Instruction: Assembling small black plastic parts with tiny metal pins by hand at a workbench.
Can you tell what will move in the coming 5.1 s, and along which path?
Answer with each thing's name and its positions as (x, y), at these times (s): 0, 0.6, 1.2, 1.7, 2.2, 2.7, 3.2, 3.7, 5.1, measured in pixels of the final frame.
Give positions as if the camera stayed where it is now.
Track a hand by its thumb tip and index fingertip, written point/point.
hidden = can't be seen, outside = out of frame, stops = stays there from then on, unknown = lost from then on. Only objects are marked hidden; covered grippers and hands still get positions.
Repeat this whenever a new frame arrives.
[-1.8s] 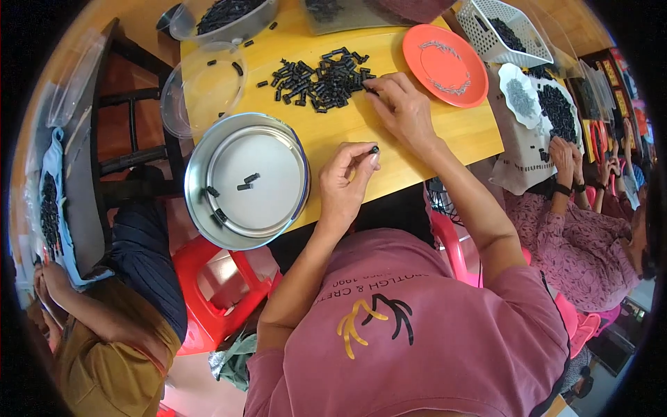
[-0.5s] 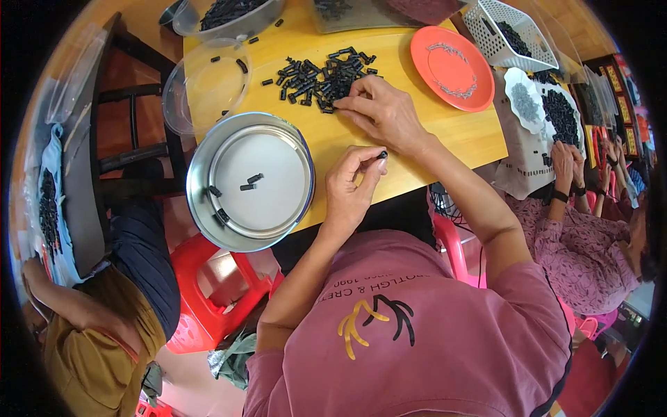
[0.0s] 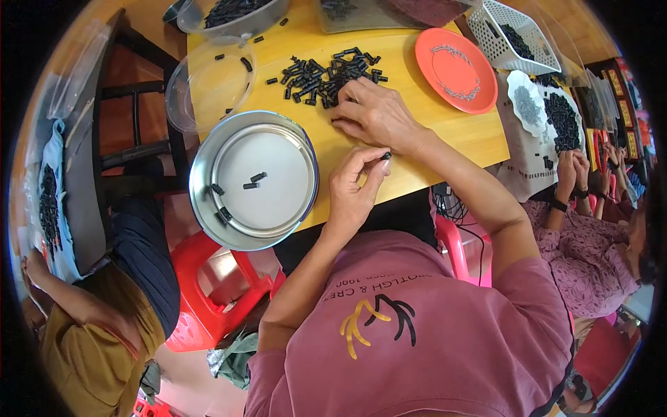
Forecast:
black plastic sleeve: (387, 155) (383, 153) (383, 154) (382, 154) (384, 153) (387, 158) (393, 163) (401, 172) (224, 150)
black plastic insert: hidden (366, 108) (380, 128) (393, 147) (391, 150) (393, 158) (401, 161) (414, 172) hidden
left hand: (384, 164)/(384, 152) (383, 162)/(383, 151) (383, 163)/(381, 153) (383, 162)/(382, 151) (383, 163)/(383, 152) (386, 167)/(387, 159) (393, 170)/(391, 157) (398, 179)/(400, 166) (362, 215)/(362, 200)
right hand: (342, 123)/(338, 113) (374, 115)/(374, 110) (396, 157)/(388, 147) (398, 154)/(389, 139) (396, 155)/(391, 148) (399, 163)/(396, 159) (415, 148)/(394, 158) (423, 161)/(398, 170) (384, 99)/(389, 92)

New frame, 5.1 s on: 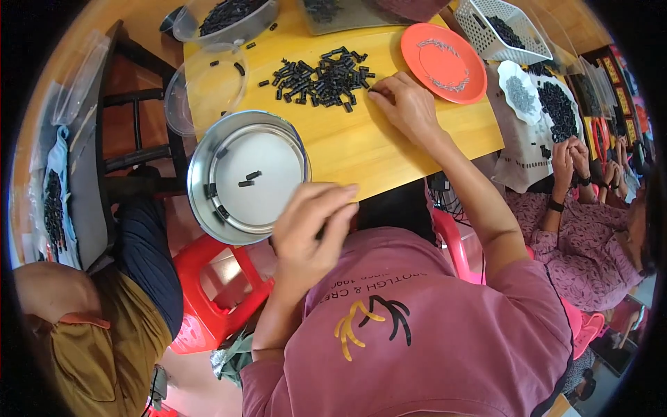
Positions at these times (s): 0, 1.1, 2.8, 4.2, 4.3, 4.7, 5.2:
black plastic sleeve: (370, 91) (375, 147) (382, 157) (371, 145) (370, 145) (372, 148) (380, 150)
left hand: (350, 205)/(349, 189) (373, 153)/(374, 143) (377, 163)/(380, 152) (366, 152)/(366, 141) (366, 153)/(366, 142) (368, 156)/(368, 146) (373, 157)/(374, 147)
right hand: (375, 95)/(379, 88) (407, 129)/(404, 124) (389, 154)/(392, 151) (390, 140)/(383, 132) (387, 144)/(380, 136) (385, 149)/(383, 148) (394, 146)/(389, 141)

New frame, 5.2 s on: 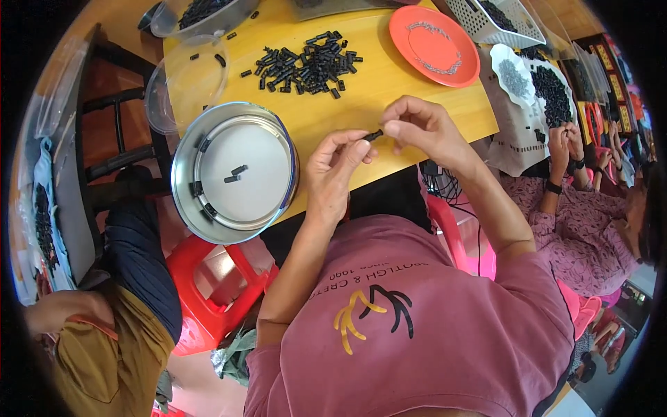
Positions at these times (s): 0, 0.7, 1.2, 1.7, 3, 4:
black plastic sleeve: (370, 137) (400, 175) (371, 191) (366, 167) (298, 159) (200, 168)
black plastic insert: (379, 132) (408, 174) (391, 169) (372, 164) hidden hidden
left hand: (363, 144)/(363, 133) (384, 180)/(391, 165) (360, 199)/(360, 183) (349, 181)/(352, 160) (289, 173)/(286, 156) (360, 123)/(358, 101)
right hand: (385, 132)/(379, 127) (418, 172)/(384, 158) (374, 189)/(374, 183) (381, 154)/(352, 168) (359, 152)/(337, 148) (380, 101)/(378, 97)

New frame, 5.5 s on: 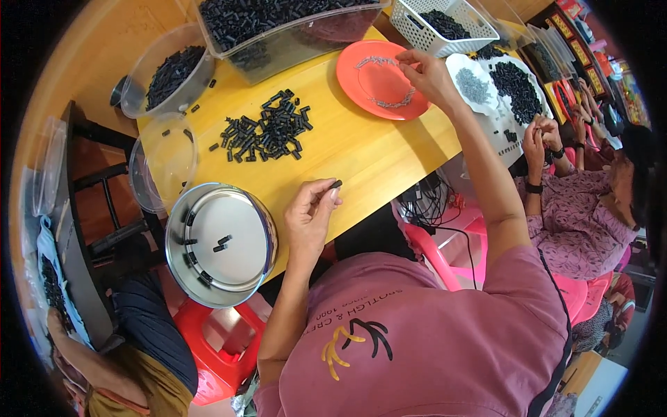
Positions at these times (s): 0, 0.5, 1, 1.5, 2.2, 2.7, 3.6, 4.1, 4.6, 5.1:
tiny metal pin: hidden hidden hidden (355, 67) (330, 180) hidden hidden hidden hidden hidden
left hand: (335, 192)/(334, 182) (335, 192)/(335, 183) (335, 191)/(336, 181) (336, 192)/(336, 183) (325, 193)/(324, 182) (323, 195)/(320, 180) (337, 194)/(332, 185) stops
right hand: (401, 64)/(400, 57) (361, 68)/(365, 64) (365, 70)/(372, 66) (358, 71)/(361, 64) (336, 180)/(331, 177) (338, 193)/(333, 186) (338, 185)/(332, 180) (334, 168)/(326, 158) (289, 156)/(287, 148) (292, 152)/(286, 146)

